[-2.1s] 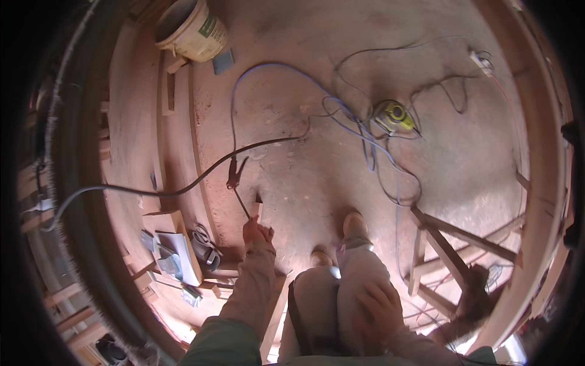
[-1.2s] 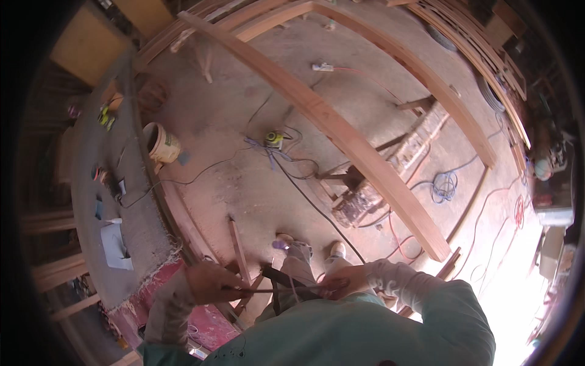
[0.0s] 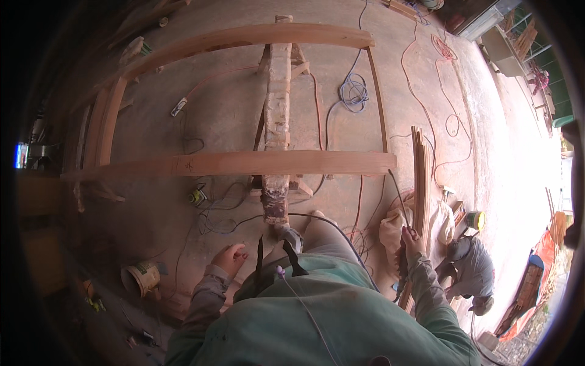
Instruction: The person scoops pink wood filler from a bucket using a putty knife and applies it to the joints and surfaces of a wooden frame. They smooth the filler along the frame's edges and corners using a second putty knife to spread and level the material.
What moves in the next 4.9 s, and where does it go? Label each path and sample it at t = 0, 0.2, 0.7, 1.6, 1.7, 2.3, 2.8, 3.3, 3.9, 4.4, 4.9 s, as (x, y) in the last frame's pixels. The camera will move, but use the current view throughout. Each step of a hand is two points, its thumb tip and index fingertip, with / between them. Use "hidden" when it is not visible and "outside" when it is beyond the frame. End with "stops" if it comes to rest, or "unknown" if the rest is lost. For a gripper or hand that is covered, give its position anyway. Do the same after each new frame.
red air blow gun with long nozzle: (410, 235) (391, 236) (418, 98) (307, 52) (318, 54) (324, 156) (209, 154) (206, 161) (173, 200) (170, 221) (103, 214)
blue air hose: (324, 221) (332, 222) (377, 199) (322, 171) (322, 172) (340, 202) (322, 177) (307, 189) (187, 218) (259, 246) (234, 251)
left hand: (247, 254)/(243, 246) (252, 243)/(251, 232) (280, 209)/(276, 201) (279, 208)/(272, 205) (275, 221)/(267, 220) (235, 261)/(232, 256) (230, 305)/(227, 301) (200, 303)/(201, 301) (155, 210)/(152, 200) (154, 224)/(156, 213) (95, 215)/(99, 204)
right hand: (388, 231)/(387, 238) (388, 234)/(384, 236) (417, 89)/(412, 101) (306, 35)/(306, 50) (311, 38)/(310, 50) (308, 163)/(316, 162) (187, 173)/(196, 167) (183, 170)/(194, 172) (132, 216)/(136, 209) (226, 251)/(235, 246) (290, 267)/(292, 265)

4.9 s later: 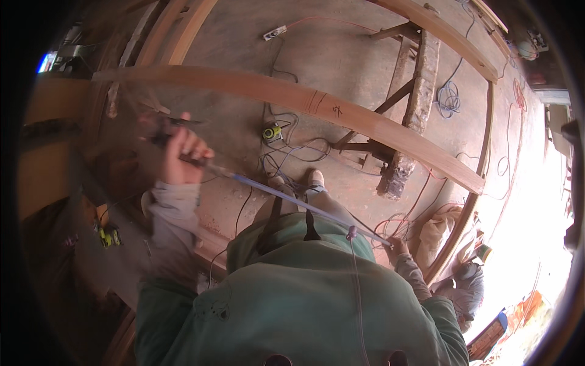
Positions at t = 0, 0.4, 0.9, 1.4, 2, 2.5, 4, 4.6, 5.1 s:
red air blow gun with long nozzle: (160, 126) (36, 205) (68, 210) (70, 198) (55, 249) (180, 122) (237, 23) outside outside
blue air hose: (306, 206) (184, 110) (123, 170) (130, 122) (110, 146) (186, 103) (225, 102) (230, 56) (234, 66)
left hand: (177, 132)/(188, 116) (32, 200)/(33, 198) (62, 207)/(62, 205) (75, 191)/(75, 183) (48, 251)/(52, 260) (193, 125)/(195, 114) (161, 176)/(164, 175) (126, 135)/(130, 135) (123, 128)/(126, 130)
right hand: (384, 244)/(385, 242) (438, 117)/(434, 123) (473, 77)/(473, 72) (383, 42)/(391, 46) (277, 82)/(286, 74) (205, 155)/(194, 113) (234, 34)/(245, 33) (247, 3)/(251, 8) (262, 0)/(267, 7)

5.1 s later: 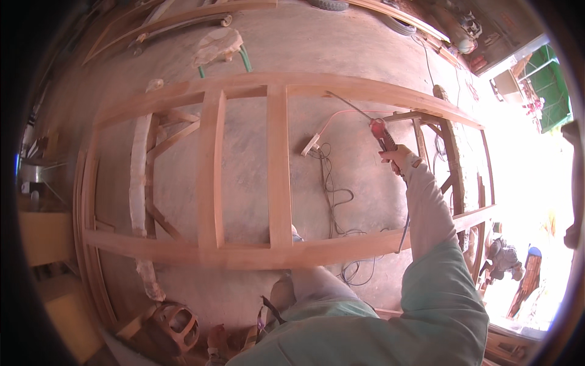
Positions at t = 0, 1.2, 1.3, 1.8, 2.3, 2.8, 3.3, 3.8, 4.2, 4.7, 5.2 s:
red air blow gun with long nozzle: (381, 134) (364, 137) (372, 120) (288, 113) (297, 174) (285, 259) (216, 262) (186, 246) (172, 243) (122, 232) (116, 154)
blue air hose: (403, 236) (394, 191) (385, 186) (324, 164) (326, 211) hidden hidden hidden (174, 269) (128, 258) (131, 225)
left hand: (221, 323)/(222, 321) (204, 196)/(189, 195) (205, 197)/(190, 196) (210, 195)/(194, 195) (214, 193)/(199, 189) (178, 251)/(169, 236) (160, 253)/(152, 242) (146, 251)/(136, 240) (123, 236)/(113, 236) (124, 235)/(113, 233) (128, 238)/(122, 235)
right hand: (388, 151)/(392, 158) (370, 149)/(369, 146) (368, 139)/(369, 137) (291, 126)/(295, 126) (298, 181)/(307, 177) (285, 272)/(300, 261) (213, 279)/(225, 266) (183, 263)/(192, 251) (170, 259)/(177, 247) (125, 243)/(127, 233) (120, 174)/(125, 169)

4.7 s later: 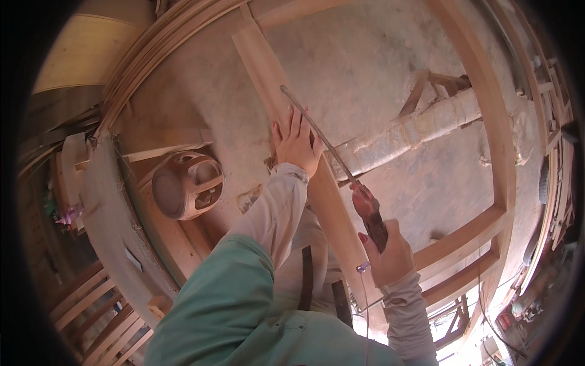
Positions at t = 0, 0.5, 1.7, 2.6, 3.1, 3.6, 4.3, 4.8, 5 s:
red air blow gun with long nozzle: (365, 202) (478, 146) (475, 299) (463, 312) (479, 260) (479, 121) (492, 128) (487, 87) (471, 50)
blue air hose: (370, 305) (408, 267) (434, 334) (430, 335) hidden hidden (472, 254) (468, 227) (462, 204)
left hand: (317, 136)/(306, 109) (314, 142)/(308, 122) (295, 131)/(281, 118) (304, 115)/(291, 104) (290, 125)/(279, 114) (301, 135)/(292, 125) (308, 141)/(298, 129) (310, 143)/(300, 132) (310, 144)/(302, 133)
right hand: (363, 239)/(378, 233) (456, 172)/(462, 177) (463, 305)/(464, 304) (456, 316)/(454, 316) (472, 267)/(472, 266) (476, 141)/(478, 145) (483, 140)/(485, 147) (479, 102)/(485, 106) (467, 67)/(475, 69)

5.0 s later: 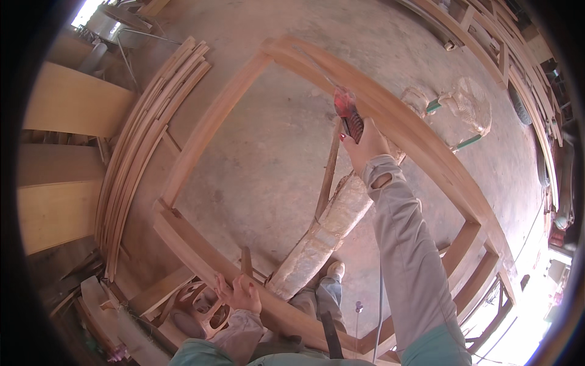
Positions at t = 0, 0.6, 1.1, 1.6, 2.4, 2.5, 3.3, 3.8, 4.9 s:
red air blow gun with long nozzle: (345, 104) (482, 305) (449, 337) (454, 326) outside outside outside outside outside
blue air hose: (380, 307) outside outside outside outside outside outside outside outside
left hand: (250, 285)/(241, 279) (248, 274)/(234, 268) (237, 254)/(223, 246) (346, 327)/(350, 313) (373, 328)/(367, 316) (372, 328)/(365, 316) (372, 325)/(363, 312) (377, 308)/(378, 293) (425, 360)/(435, 355)
right hand: (347, 137)/(362, 124) (464, 308)/(469, 308) (435, 350)/(441, 348) (437, 344)/(444, 341) outside outside outside outside outside

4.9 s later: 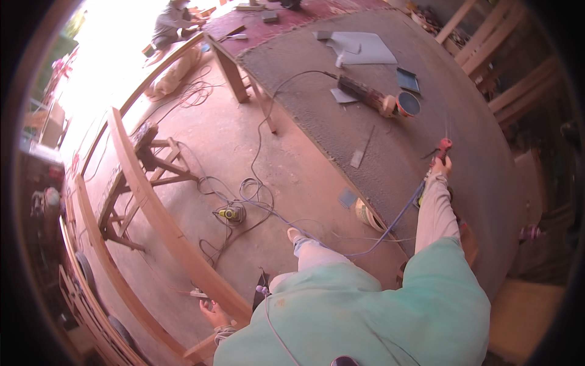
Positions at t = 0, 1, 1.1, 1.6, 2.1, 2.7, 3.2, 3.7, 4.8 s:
red air blow gun with long nozzle: (444, 149) (430, 161) (430, 161) (430, 161) (430, 161) hidden hidden hidden hidden
blue air hose: (384, 236) (359, 239) (359, 239) (359, 239) (359, 239) (359, 239) (359, 239) (359, 239) hidden
left hand: (212, 304)/(200, 301) (219, 250)/(222, 247) (226, 239)/(229, 236) (234, 280)/(232, 276) (222, 294)/(221, 291) (216, 287)/(218, 286) (160, 185)/(162, 187) (153, 158)/(156, 161) (131, 85)/(133, 88)
right hand: (437, 154)/(444, 153) (328, 316)/(332, 314) (328, 312)/(330, 311) (363, 305)/(363, 303) (338, 238)/(338, 238) (279, 190)/(283, 188) (213, 100)/(217, 102) (189, 81)/(193, 82) (286, 3)/(292, 3)

